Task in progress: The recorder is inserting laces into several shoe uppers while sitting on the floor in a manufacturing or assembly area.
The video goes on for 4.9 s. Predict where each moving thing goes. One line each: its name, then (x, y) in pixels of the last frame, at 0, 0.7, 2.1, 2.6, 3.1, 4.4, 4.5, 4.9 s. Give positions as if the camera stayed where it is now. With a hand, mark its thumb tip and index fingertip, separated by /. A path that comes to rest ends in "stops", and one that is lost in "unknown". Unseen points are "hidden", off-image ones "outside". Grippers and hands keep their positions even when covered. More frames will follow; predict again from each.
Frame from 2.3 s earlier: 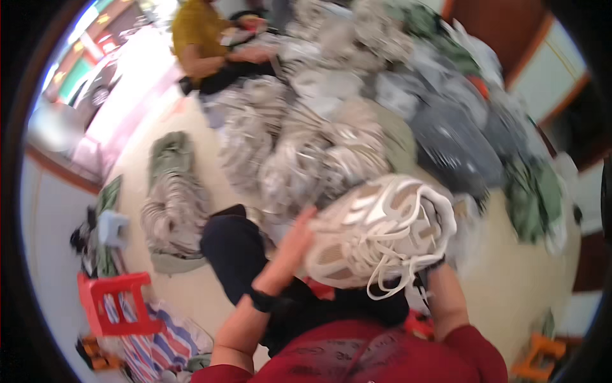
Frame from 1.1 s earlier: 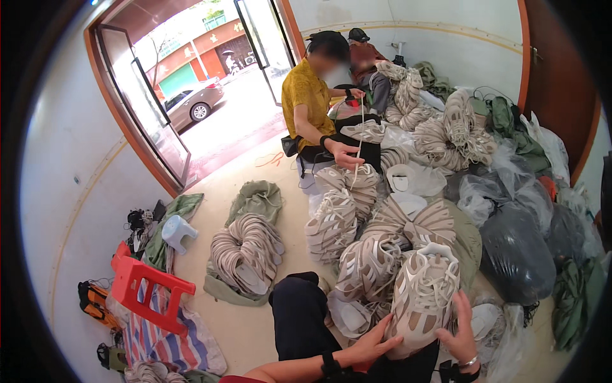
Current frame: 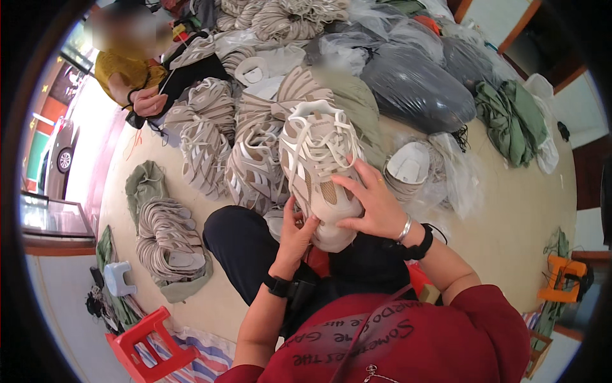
beige and white laced shoe upper: (321, 172) (317, 183) (369, 179) (357, 182) (306, 199) (317, 190) stops
shoe upper with white underside: hidden (439, 103) hidden (418, 153) stops
cream shoelace: (325, 148) (311, 177) (374, 172) (361, 172) (299, 190) (315, 179) stops
left hand: (319, 216)/(296, 197) (305, 216)/(294, 201) (368, 221)/(328, 183) (360, 216)/(322, 182) (314, 225)/(294, 212) (304, 222)/(277, 196) (298, 218)/(270, 188) (299, 192)/(292, 168)
right hand: (341, 226)/(334, 177) (468, 129)/(463, 127) (391, 161)/(400, 120) (358, 150)/(356, 121) (291, 175)/(288, 151) (367, 183)/(359, 169) (373, 182)/(368, 175) (338, 183)/(333, 166)

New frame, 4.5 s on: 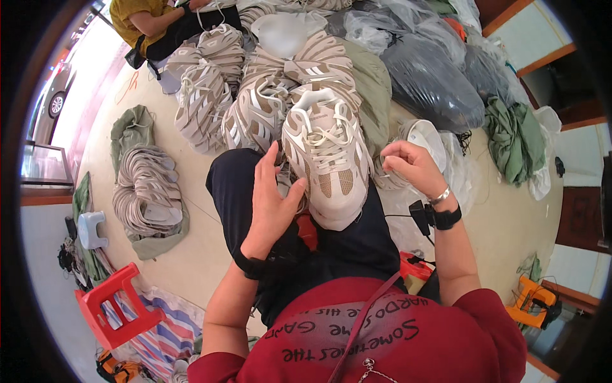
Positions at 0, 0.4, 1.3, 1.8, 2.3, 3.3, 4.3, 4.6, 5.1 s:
left hand: (301, 183)/(276, 144) (308, 155)/(307, 127) (326, 214)/(319, 195) (327, 211)/(310, 202) (333, 212)/(314, 202) stops
right hand: (386, 161)/(380, 153) (351, 154)/(349, 135) (342, 190)/(343, 183) (335, 168)/(338, 158) (341, 165)/(343, 153) (349, 161)/(345, 147) (347, 142)/(350, 137) (337, 187)/(342, 184) (344, 158)/(344, 152)

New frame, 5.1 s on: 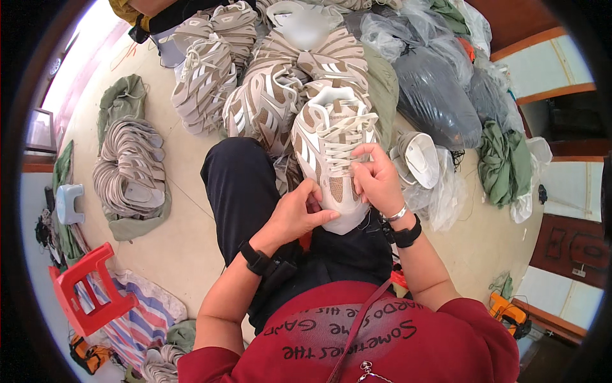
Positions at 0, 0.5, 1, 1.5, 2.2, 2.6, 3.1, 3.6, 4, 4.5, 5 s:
beige and white laced shoe upper: (336, 156) (338, 162) (338, 160) (332, 142) (324, 145) (330, 151) (328, 153) (338, 154) (335, 154) (338, 157) (346, 152)
left hand: (333, 215)/(316, 203) (335, 217)/(318, 205) (333, 218)/(315, 203) (325, 223)/(307, 213) (315, 238)/(312, 202) (329, 235)/(334, 204) (333, 233)/(339, 207) (340, 222)/(355, 206) (334, 228)/(350, 211) (330, 229)/(348, 214) (334, 233)/(354, 216)
right hand: (353, 165)/(353, 159) (353, 169)/(351, 165) (350, 170)/(347, 169) (332, 185)/(334, 181) (320, 210)/(319, 198) (348, 222)/(350, 196) (351, 230)/(351, 206) (361, 226)/(362, 202) (356, 230)/(355, 206) (354, 233)/(356, 210) (356, 199)/(356, 175)

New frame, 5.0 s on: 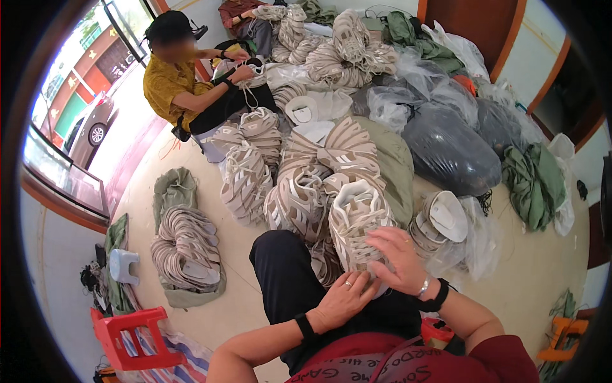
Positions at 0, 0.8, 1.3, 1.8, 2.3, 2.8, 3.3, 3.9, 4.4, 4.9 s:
left hand: (363, 296)/(378, 280) (309, 316)/(312, 305) (312, 312)/(316, 302) (325, 308)/(327, 300) (324, 311)/(325, 304) (329, 316)/(332, 308) (334, 311)/(337, 302) (336, 299)/(338, 290) (338, 299)/(342, 290) (326, 302)/(333, 293)
right hand: (374, 265)/(370, 246) (361, 307)/(343, 283) (360, 306)/(344, 282) (377, 298)/(363, 274) (376, 297)/(362, 272) (371, 303)/(355, 279) (369, 305)/(354, 282) (370, 300)/(354, 278) (379, 301)/(363, 281) (373, 301)/(352, 275)

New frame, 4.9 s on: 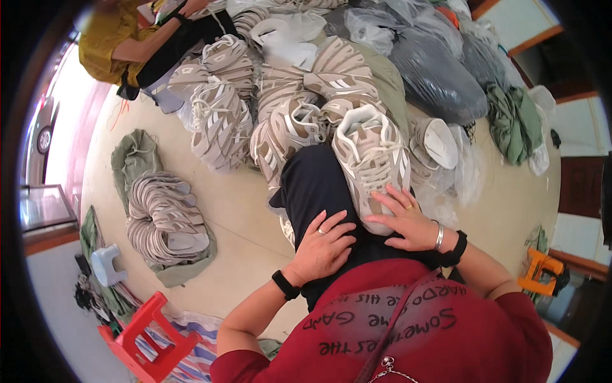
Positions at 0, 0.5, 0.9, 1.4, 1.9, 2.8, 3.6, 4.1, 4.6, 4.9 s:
beige and white laced shoe upper: (372, 168) (375, 171) (376, 171) (379, 171) (379, 170) (380, 171) (379, 167) (392, 168) (408, 171) (407, 173)
cream shoelace: (374, 163) (370, 161) (366, 159) (367, 159) (369, 159) (370, 160) (373, 151) (384, 154) (395, 161) (383, 165)
left hand: (347, 251)/(353, 241) (349, 184)/(348, 158) (348, 167)/(341, 160) (344, 174)/(339, 166) (350, 167)/(340, 151) (356, 163)/(359, 141) (344, 135)/(338, 132) (353, 137)/(346, 118) (300, 131)/(325, 129) (272, 168)/(290, 160)
right hand: (392, 241)/(370, 218) (398, 155)/(397, 138) (391, 148)/(388, 135) (391, 150)/(385, 140) (399, 139)/(396, 131) (396, 162)/(387, 150) (424, 144)/(421, 140) (470, 164)/(459, 161) (450, 178)/(441, 171) (439, 199)/(434, 196)

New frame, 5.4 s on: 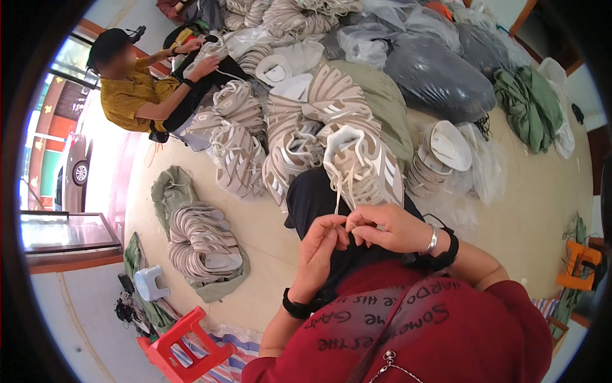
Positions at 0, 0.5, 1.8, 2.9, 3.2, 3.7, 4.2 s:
left hand: (334, 230)/(344, 217) (353, 237)/(349, 201) (342, 220)/(344, 218) (348, 222)/(348, 206) (350, 236)/(353, 220) (351, 233)/(354, 222) (290, 150)/(288, 136)
right hand: (358, 233)/(353, 232) (360, 231)/(356, 227) (351, 217)/(337, 210) (352, 232)/(344, 227) (356, 251)/(344, 249) (363, 248)/(350, 238) (377, 176)/(368, 163)

